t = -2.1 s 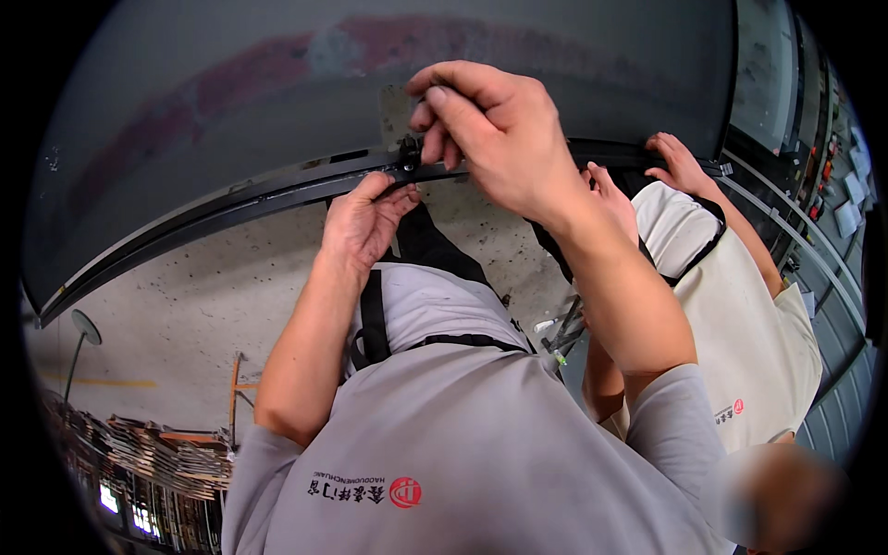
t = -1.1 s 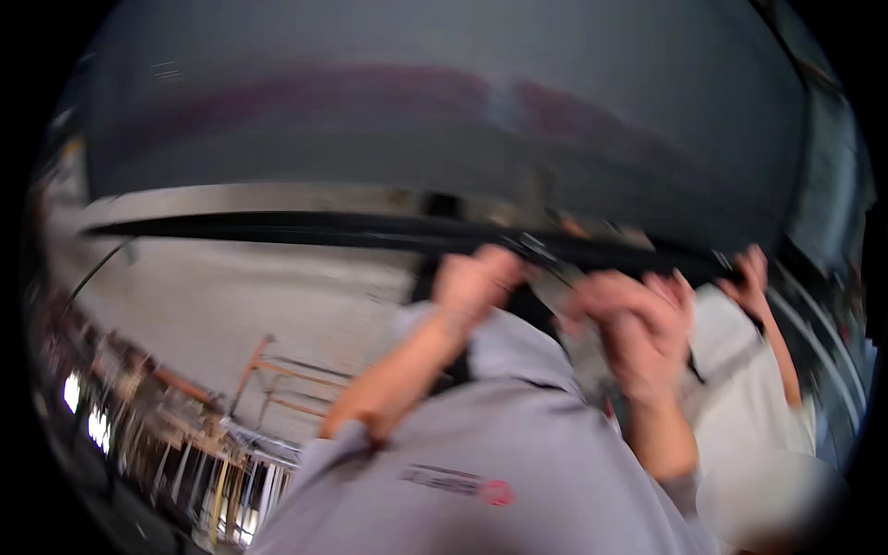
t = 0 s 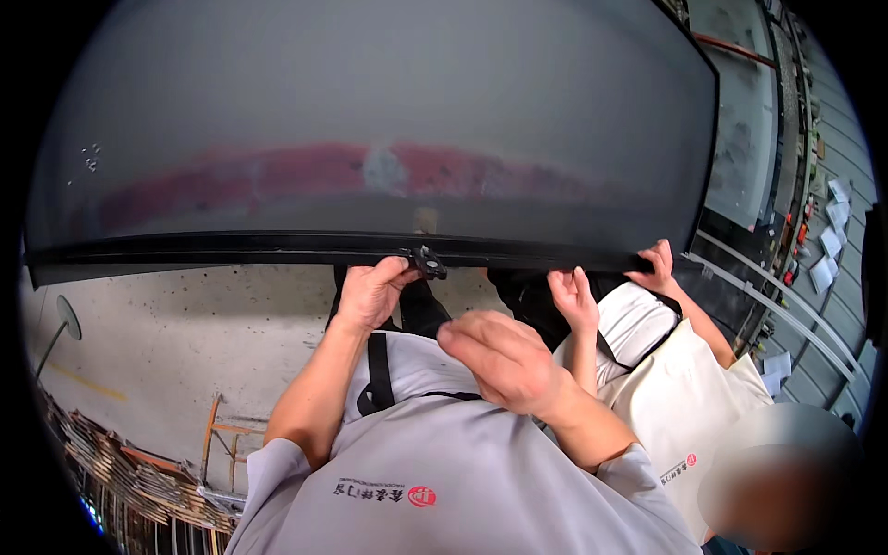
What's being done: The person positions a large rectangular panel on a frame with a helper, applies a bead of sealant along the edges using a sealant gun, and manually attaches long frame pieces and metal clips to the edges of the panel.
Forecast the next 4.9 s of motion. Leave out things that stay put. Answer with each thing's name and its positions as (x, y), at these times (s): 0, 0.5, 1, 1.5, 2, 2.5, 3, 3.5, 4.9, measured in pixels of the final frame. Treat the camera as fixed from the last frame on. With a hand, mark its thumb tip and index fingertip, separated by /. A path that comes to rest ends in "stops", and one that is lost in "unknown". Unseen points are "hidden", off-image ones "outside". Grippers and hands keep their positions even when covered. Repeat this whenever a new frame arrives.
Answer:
long black frame piece with latch: (420, 255) (420, 255) (418, 251) (405, 252) (386, 259) (371, 270) (358, 281) (352, 286) (341, 292)
thin L-shaped hex key: hidden (455, 278) (450, 274) (418, 274) (386, 278) (374, 300) (359, 305) (354, 312) (314, 329)
left hand: (403, 257)/(411, 252) (401, 261)/(412, 255) (399, 260)/(409, 254) (385, 258)/(397, 260) (366, 265)/(380, 264) (351, 278)/(365, 278) (341, 288)/(357, 285) (335, 295)/(347, 294) (324, 303)/(337, 300)
right hand: (462, 361)/(451, 337) (484, 312)/(472, 289) (478, 305)/(465, 282) (454, 299)/(431, 278) (413, 308)/(397, 284) (388, 312)/(386, 303) (385, 341)/(360, 315) (382, 341)/(366, 323) (335, 366)/(322, 336)

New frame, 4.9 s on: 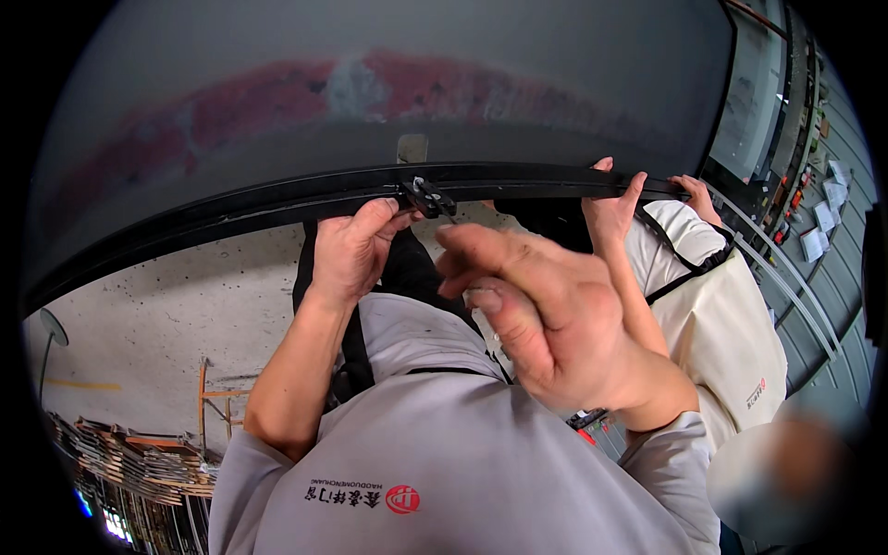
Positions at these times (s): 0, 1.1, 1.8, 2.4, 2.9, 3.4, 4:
long black frame piece with latch: (412, 186) (439, 163) (492, 140) (495, 140) (496, 141) (499, 138) (498, 133)
thin L-shaped hex key: (450, 221) (586, 31) (684, 41) (661, 77) (667, 66) (672, 80) (583, 94)
left hand: (387, 202)/(406, 197) (423, 178)/(433, 171) (476, 152)/(489, 149) (477, 149)/(486, 135) stops
right hand: (494, 278)/(465, 231) (599, 176)/(575, 213) (632, 194)/(623, 195) (598, 219)/(592, 170) (616, 186)/(598, 160) (628, 206)/(616, 173) (550, 166)/(549, 132)

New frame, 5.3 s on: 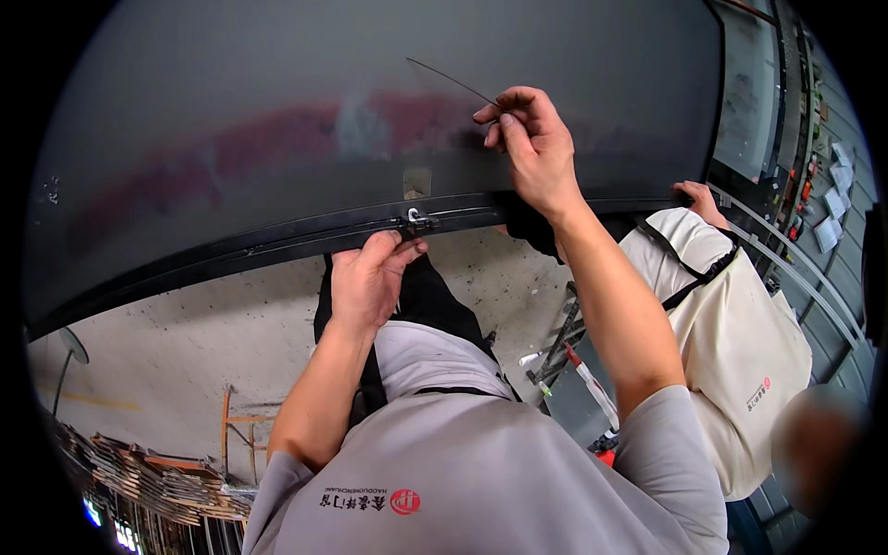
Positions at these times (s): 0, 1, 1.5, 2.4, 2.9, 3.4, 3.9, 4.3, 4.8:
long black frame piece with latch: (413, 226) (409, 205) (405, 204) (417, 203) (394, 200) (392, 201) (399, 196) (396, 196) (387, 202)
thin L-shaped hex key: (462, 85) (445, 24) stops
left hand: (390, 232)/(402, 218) (377, 198)/(391, 202) (126, 260)/(149, 238) (139, 261)/(148, 249) (138, 263)/(150, 250) (136, 263)/(148, 249) (143, 259)/(156, 242) (141, 264)/(152, 248) (143, 273)/(155, 258)
right hand: (506, 119)/(497, 100) (471, 199)/(465, 181) (485, 198)/(481, 191) (479, 189)/(470, 191) (452, 187)/(437, 189) (444, 191)/(432, 192) (435, 194)/(429, 184) (435, 194)/(426, 187) (445, 187)/(432, 183)

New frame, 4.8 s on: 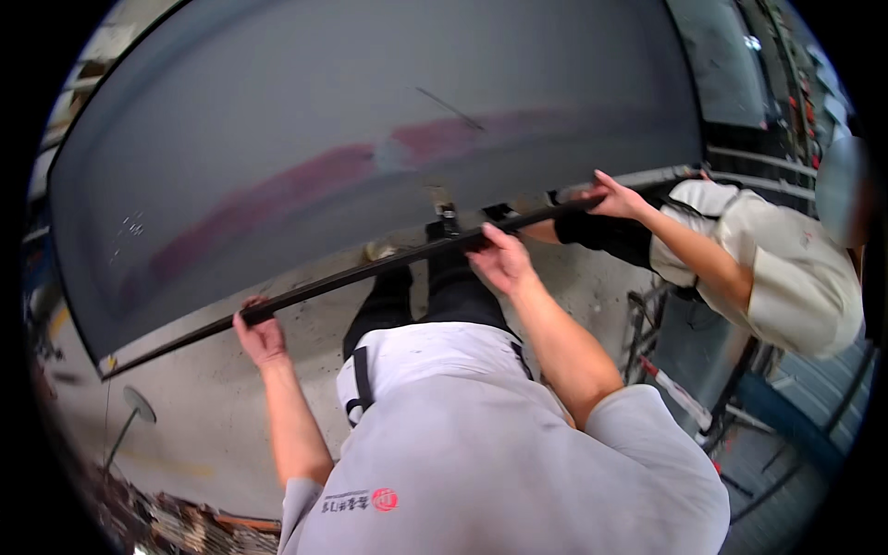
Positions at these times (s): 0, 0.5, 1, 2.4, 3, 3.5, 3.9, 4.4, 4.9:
long black frame piece with latch: (447, 244) (407, 262) (337, 273) (135, 351) (132, 350) (124, 340) (154, 328) (205, 318) (190, 316)
left hand: (235, 312)/(247, 301) (255, 303)/(260, 297) (199, 318)/(202, 310) (90, 312)/(98, 310) stops
right hand: (489, 226)/(479, 225) (426, 254)/(415, 255) (404, 238)/(395, 243) (111, 366)/(114, 358) (105, 359)/(109, 356) (96, 348)/(100, 341) (102, 346)/(109, 337) (148, 320)/(158, 293) (156, 355)/(148, 334)

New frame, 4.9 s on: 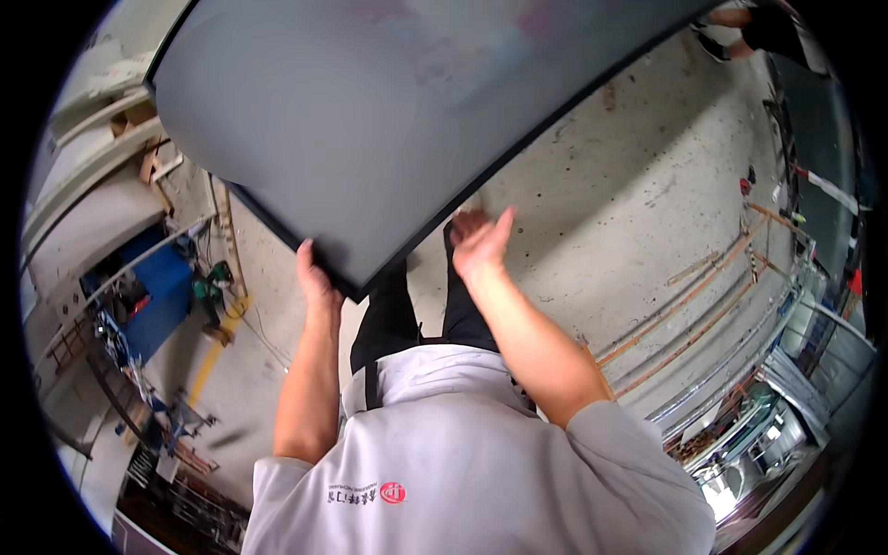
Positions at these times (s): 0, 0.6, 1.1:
long black frame piece with latch: (617, 69) (615, 50) (671, 67)
left hand: (306, 238)/(323, 231) (339, 224)/(353, 215) (369, 237)/(382, 251)
right hand: (514, 211)/(467, 206) (400, 261)/(393, 255) (401, 281)/(422, 288)

